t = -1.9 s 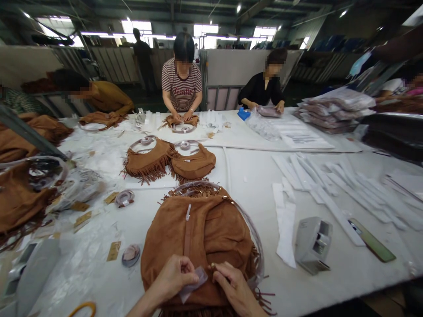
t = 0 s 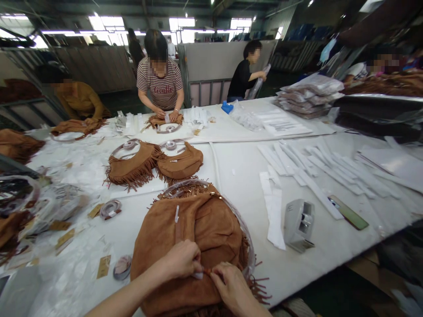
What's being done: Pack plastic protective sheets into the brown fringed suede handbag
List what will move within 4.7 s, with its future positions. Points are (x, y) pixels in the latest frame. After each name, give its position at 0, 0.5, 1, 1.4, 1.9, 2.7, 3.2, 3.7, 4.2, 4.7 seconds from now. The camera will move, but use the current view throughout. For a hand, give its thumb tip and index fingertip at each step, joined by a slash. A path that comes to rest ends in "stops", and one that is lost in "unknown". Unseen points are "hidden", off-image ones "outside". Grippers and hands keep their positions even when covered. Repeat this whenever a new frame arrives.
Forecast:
brown fringed suede handbag: (190, 247) (188, 240) (191, 229) (188, 232) (189, 234) (187, 240) (187, 239) (187, 238) (188, 239) (189, 242)
small translucent plastic sheet: (198, 274) (202, 285) (198, 262) (195, 254) (195, 251) hidden hidden (201, 255) (202, 255) (190, 256)
left hand: (200, 268)/(197, 270) (205, 277)/(207, 278) (202, 254)/(202, 254) (196, 241)/(196, 249) (195, 255)/(192, 255) (199, 254)/(206, 246) (204, 259)/(207, 235) (199, 263)/(200, 259) (199, 263)/(197, 260) (200, 268)/(194, 260)
right hand: (214, 271)/(212, 279) (217, 282)/(217, 284) unknown

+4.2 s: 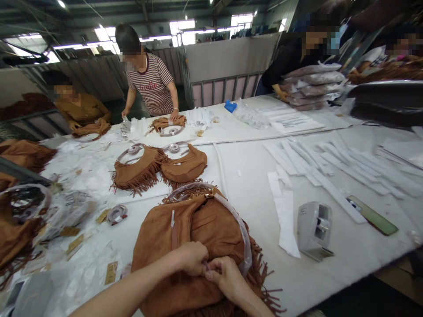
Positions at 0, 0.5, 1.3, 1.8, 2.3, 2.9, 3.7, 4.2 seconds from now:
small translucent plastic sheet: (206, 265) (194, 267) (200, 268) hidden hidden (193, 267) (197, 275) (203, 266)
left hand: (203, 275)/(202, 271) (204, 281)/(197, 272) (193, 272)/(195, 272) (198, 270)/(195, 274) (206, 266)/(195, 273) (210, 253)/(206, 266) (203, 249)/(206, 274) (208, 270)/(200, 274)
right hand: (208, 274)/(207, 278) (203, 272)/(201, 277) (200, 273)/(198, 278) (207, 272)/(202, 278) (204, 278)/(197, 276) (206, 262)/(212, 261) (206, 264)/(206, 269) (206, 267)/(206, 271)

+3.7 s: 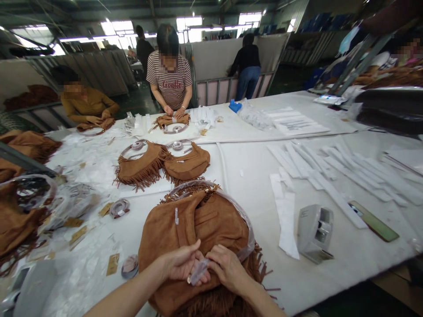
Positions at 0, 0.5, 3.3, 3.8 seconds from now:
small translucent plastic sheet: (199, 270) (205, 262) (201, 267) (203, 272)
small piece of clear tape: hidden hidden (277, 258) (205, 263)
left hand: (205, 245)/(208, 269) (209, 266)/(201, 269) (203, 268)/(200, 280) (198, 278)/(203, 281)
right hand: (208, 260)/(207, 265) (208, 263)/(208, 266) (280, 263)/(282, 273) (206, 265)/(211, 281)

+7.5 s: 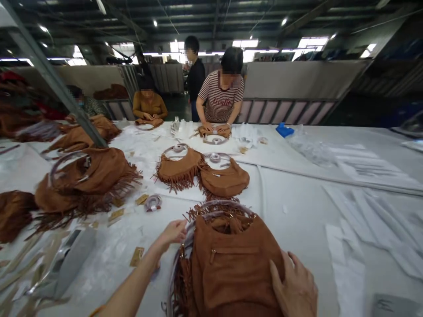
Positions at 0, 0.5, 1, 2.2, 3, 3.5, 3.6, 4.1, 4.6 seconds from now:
brown fringed suede handbag: (237, 269) (254, 291) (238, 284) (233, 277) (237, 275) (239, 274) (242, 288) (244, 297) (246, 297)
small translucent plastic sheet: hidden hidden hidden hidden hidden (202, 263) (205, 268) (213, 278) (211, 260)
left hand: (194, 224)/(193, 232) (206, 241)/(206, 238) (205, 279)/(207, 274) (125, 316)/(125, 306) unknown
right hand: (275, 263)/(283, 253) (302, 307)/(303, 306) (234, 289)/(227, 271) (212, 278)/(211, 273) unknown

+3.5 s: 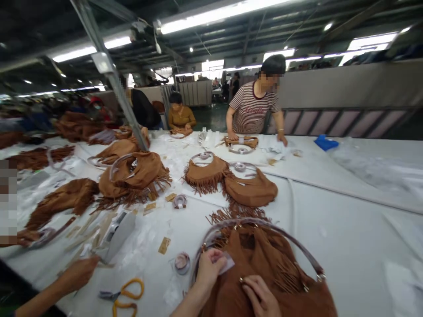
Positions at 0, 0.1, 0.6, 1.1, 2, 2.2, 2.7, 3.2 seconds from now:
brown fringed suede handbag: (264, 282) (267, 296) (269, 306) (271, 307) (270, 308) (269, 309) (270, 312) (270, 313)
small translucent plastic sheet: (226, 262) (228, 268) (236, 279) (235, 262) (236, 263) (236, 264) (237, 266) (237, 271)
left hand: (228, 260)/(227, 259) (230, 263)/(229, 262) (236, 275)/(236, 279) (238, 262)/(235, 268) (235, 263)/(237, 271) (236, 265)/(237, 270) (238, 272)/(238, 275) (240, 279)/(239, 282)
right hand: (248, 289)/(242, 286) (247, 286)/(241, 285) (243, 280)/(238, 282) (246, 280)/(241, 286) stops

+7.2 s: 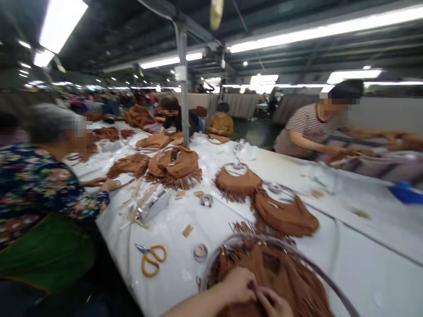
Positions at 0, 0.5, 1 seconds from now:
brown fringed suede handbag: (271, 286) outside outside
left hand: (258, 294)/(256, 287) (254, 299)/(260, 284) (256, 290)/(258, 295)
right hand: (256, 292)/(254, 293) (260, 300)/(258, 289) (265, 299)/(258, 296)

